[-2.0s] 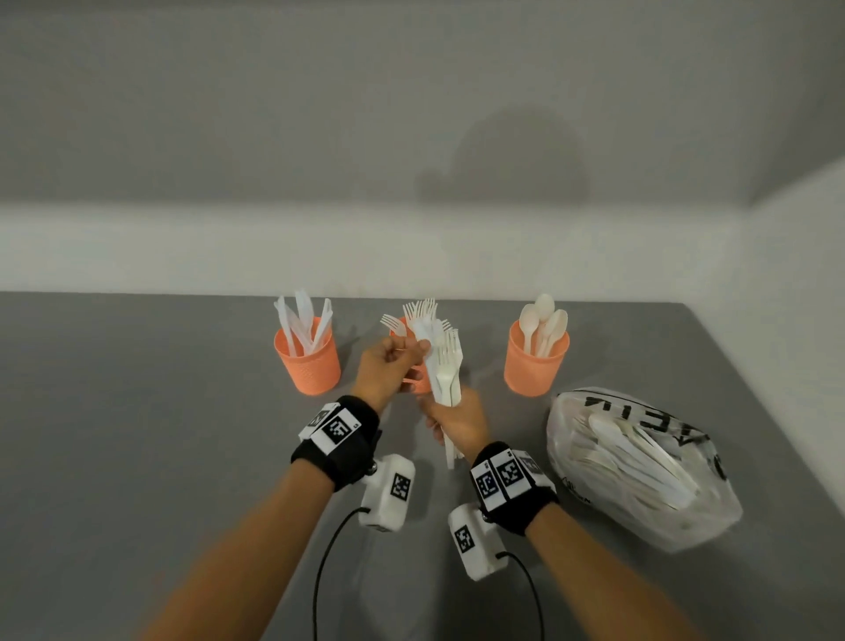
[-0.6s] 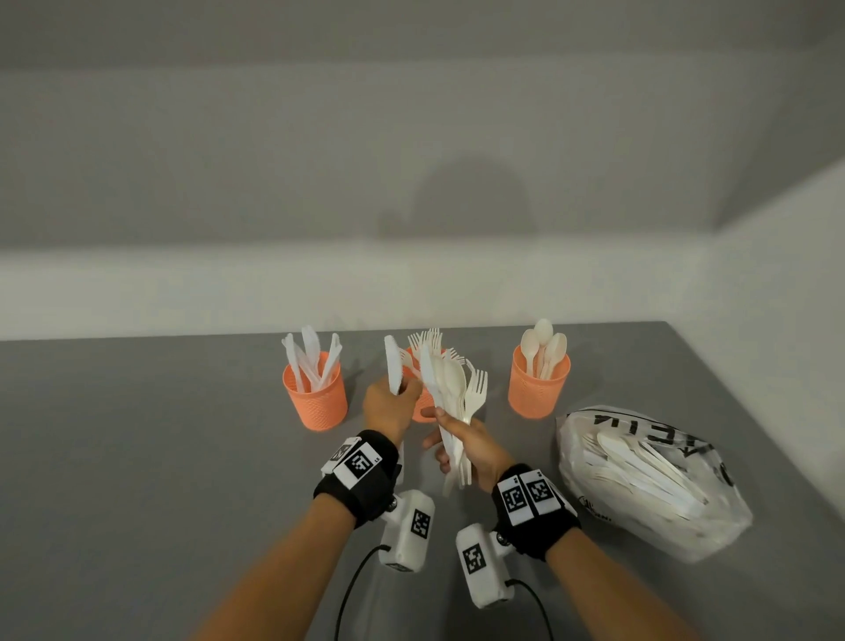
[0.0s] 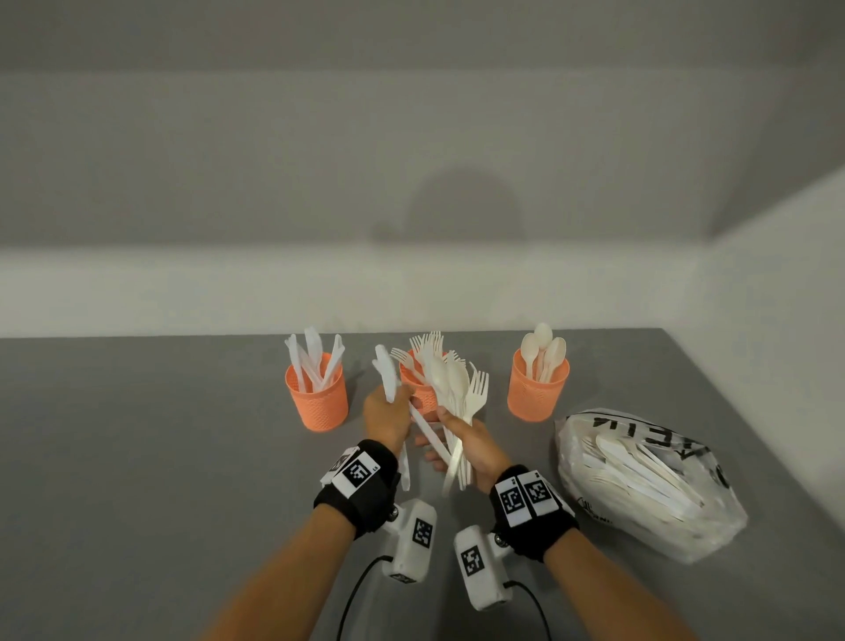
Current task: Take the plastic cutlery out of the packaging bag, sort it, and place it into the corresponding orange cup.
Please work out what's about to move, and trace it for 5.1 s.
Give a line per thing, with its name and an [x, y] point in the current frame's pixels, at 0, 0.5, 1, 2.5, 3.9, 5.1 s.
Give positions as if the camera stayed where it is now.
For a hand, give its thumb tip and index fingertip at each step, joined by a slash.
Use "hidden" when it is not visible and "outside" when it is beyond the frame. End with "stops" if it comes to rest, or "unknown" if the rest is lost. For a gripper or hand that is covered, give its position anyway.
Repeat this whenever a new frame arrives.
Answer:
bunch of white plastic cutlery: [458, 415] [456, 418] [456, 416] [448, 406] [439, 396] [440, 407]
few white plastic knives: [393, 397] [390, 396] [391, 395] [328, 386] [307, 361] [307, 361]
left hand: [405, 386]/[415, 397] [419, 376]/[413, 397] [399, 368]/[414, 388] [338, 355]/[338, 383] [438, 394]/[430, 403] [392, 391]/[385, 398]
right hand: [437, 406]/[419, 420] [431, 412]/[413, 420] [429, 409]/[411, 416] [423, 402]/[425, 417] [413, 408]/[420, 394] [429, 408]/[423, 413]

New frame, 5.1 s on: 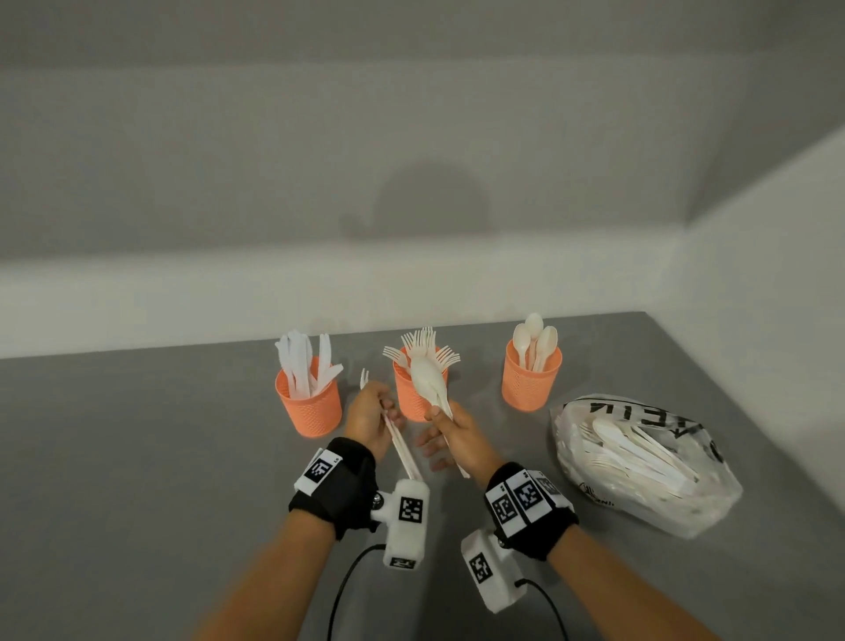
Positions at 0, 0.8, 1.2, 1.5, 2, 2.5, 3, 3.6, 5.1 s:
bunch of white plastic cutlery: [440, 403] [420, 417] [429, 419] [436, 422] [565, 296] [543, 336] hidden hidden hidden
few white plastic forks: [389, 424] [389, 389] [379, 410] [401, 396] [391, 304] [427, 339] hidden hidden hidden
left hand: [390, 391]/[384, 398] [432, 377]/[423, 377] [408, 383]/[401, 403] [428, 393]/[425, 387] [378, 256]/[392, 286] [431, 329]/[429, 331] [450, 344]/[425, 323] [561, 398]/[564, 394] [569, 438]/[572, 401]
right hand: [428, 405]/[423, 410] [419, 404]/[403, 422] [430, 406]/[411, 421] [427, 411]/[413, 403] [554, 266]/[560, 292] [533, 320]/[535, 326] [505, 327]/[530, 309] [619, 426]/[619, 436] [626, 476]/[632, 459]

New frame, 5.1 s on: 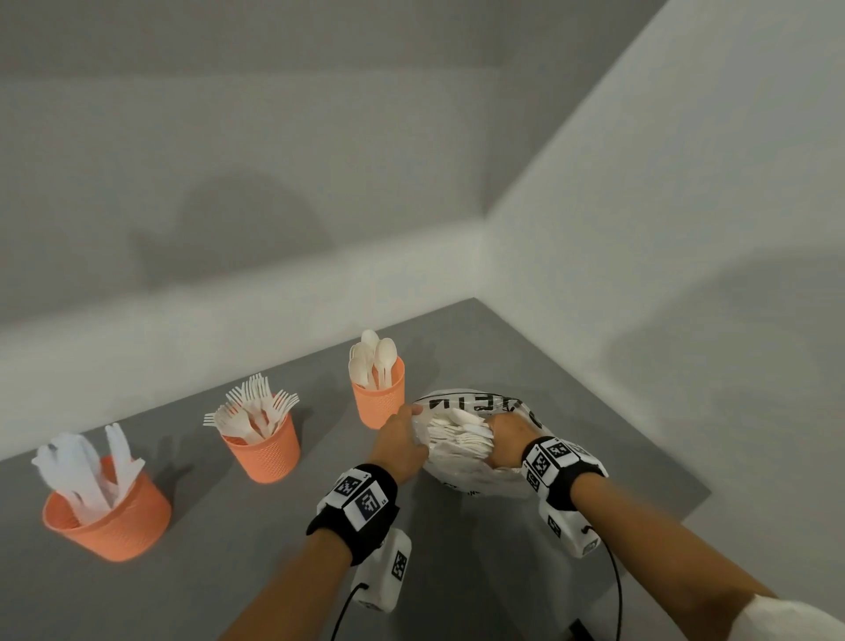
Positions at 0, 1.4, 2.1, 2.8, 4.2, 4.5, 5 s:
bunch of white plastic cutlery: [462, 435] [266, 454] [247, 483] [278, 474] [258, 485] [275, 466] [269, 480]
few white plastic knives: hidden hidden hidden [154, 500] outside [21, 446] [71, 462]
left hand: [423, 447]/[419, 408] [250, 503]/[271, 513] [219, 476]/[216, 500] [145, 475]/[160, 477] outside [49, 412]/[58, 440] [68, 436]/[86, 438]
right hand: [480, 462]/[483, 442] [237, 487]/[246, 461] [216, 502]/[216, 494] [256, 499]/[258, 502] [222, 504]/[230, 498] [240, 472]/[258, 486] [239, 459]/[240, 487]

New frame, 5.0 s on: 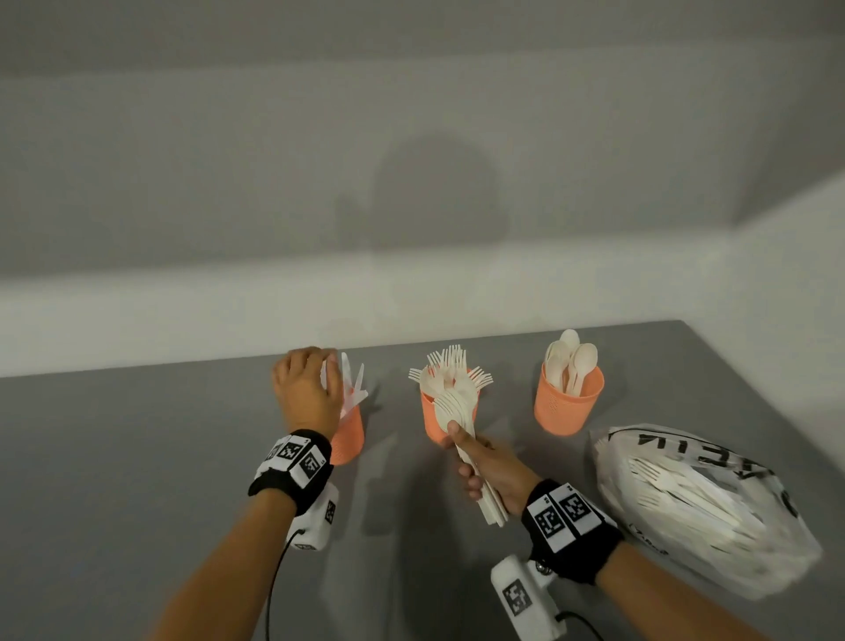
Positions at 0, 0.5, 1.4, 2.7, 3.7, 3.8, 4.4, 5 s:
bunch of white plastic cutlery: [470, 449] [445, 442] [465, 433] [471, 434] [492, 415] [493, 414] [551, 355] [598, 348]
few white plastic forks: hidden hidden [438, 453] [427, 443] [432, 388] [434, 387] [462, 337] [441, 346]
left hand: [329, 356]/[334, 361] [443, 434]/[432, 454] [436, 434]/[444, 429] [448, 412]/[466, 428] [462, 391]/[464, 384] [459, 387]/[469, 385] [501, 324]/[501, 330] [458, 330]/[468, 344]
right hand: [448, 420]/[444, 445] [423, 463]/[414, 443] [447, 449]/[453, 432] [454, 459]/[455, 440] [511, 413]/[488, 390] [510, 425]/[490, 388] [538, 360]/[526, 352] [579, 357]/[576, 351]

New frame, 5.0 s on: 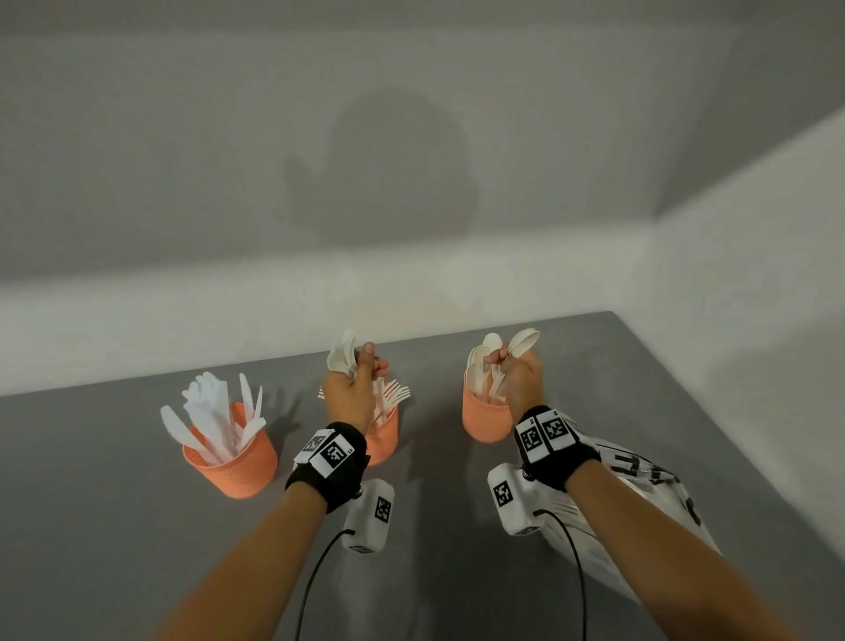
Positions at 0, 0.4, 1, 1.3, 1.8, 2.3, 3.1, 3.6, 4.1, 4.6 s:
bunch of white plastic cutlery: [515, 357] [494, 361] hidden hidden hidden hidden hidden hidden hidden hidden
bunch of white plastic cutlery: hidden hidden hidden hidden hidden hidden [574, 483] [595, 486] [597, 507] [604, 442]
few white plastic forks: [347, 363] [360, 383] hidden hidden hidden hidden hidden hidden hidden hidden
printed plastic packaging bag: [640, 505] [640, 505] [640, 505] [640, 505] [609, 519] [621, 510] [616, 523] [618, 524] [617, 532] [621, 560]
left hand: [367, 345]/[377, 360] [386, 370]/[385, 344] [401, 375]/[366, 345] [435, 359]/[407, 320] [570, 500]/[562, 461] [550, 488]/[548, 436] [538, 490]/[537, 440] [548, 475]/[539, 429] [538, 476]/[539, 435] [508, 448]/[537, 472]
right hand: [497, 367]/[493, 361] [494, 364]/[504, 330] [455, 361]/[484, 336] [503, 347]/[500, 349] [616, 545]/[618, 480] [604, 503]/[594, 475] [599, 514]/[589, 485] [606, 507]/[607, 521] [602, 533]/[604, 523] [560, 422]/[565, 453]

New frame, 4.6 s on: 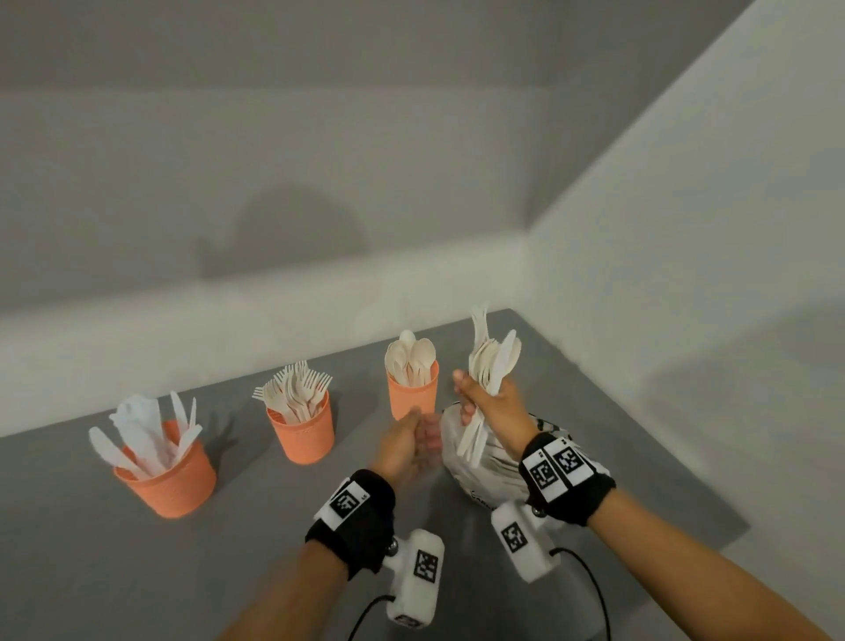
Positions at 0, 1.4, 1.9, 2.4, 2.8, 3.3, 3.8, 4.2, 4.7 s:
bunch of white plastic cutlery: [486, 383] [307, 442] [306, 441] [295, 445] [310, 439] [289, 432] [275, 447] [299, 464] [311, 449]
white plastic knife: hidden hidden hidden [228, 446] [112, 416] hidden hidden hidden hidden
left hand: [421, 409]/[446, 424] [318, 479]/[327, 487] [290, 423]/[277, 430] [184, 421]/[183, 426] [100, 409]/[87, 382] [229, 411]/[216, 409] [286, 424]/[301, 439] [292, 434]/[318, 428] [297, 428]/[301, 435]
right hand: [454, 375]/[460, 397] [283, 442]/[286, 458] [280, 462]/[284, 448] [274, 453]/[274, 469] [299, 432]/[287, 452] [280, 455]/[285, 428] [301, 488]/[290, 439] [281, 486]/[288, 467] [299, 435]/[288, 463]

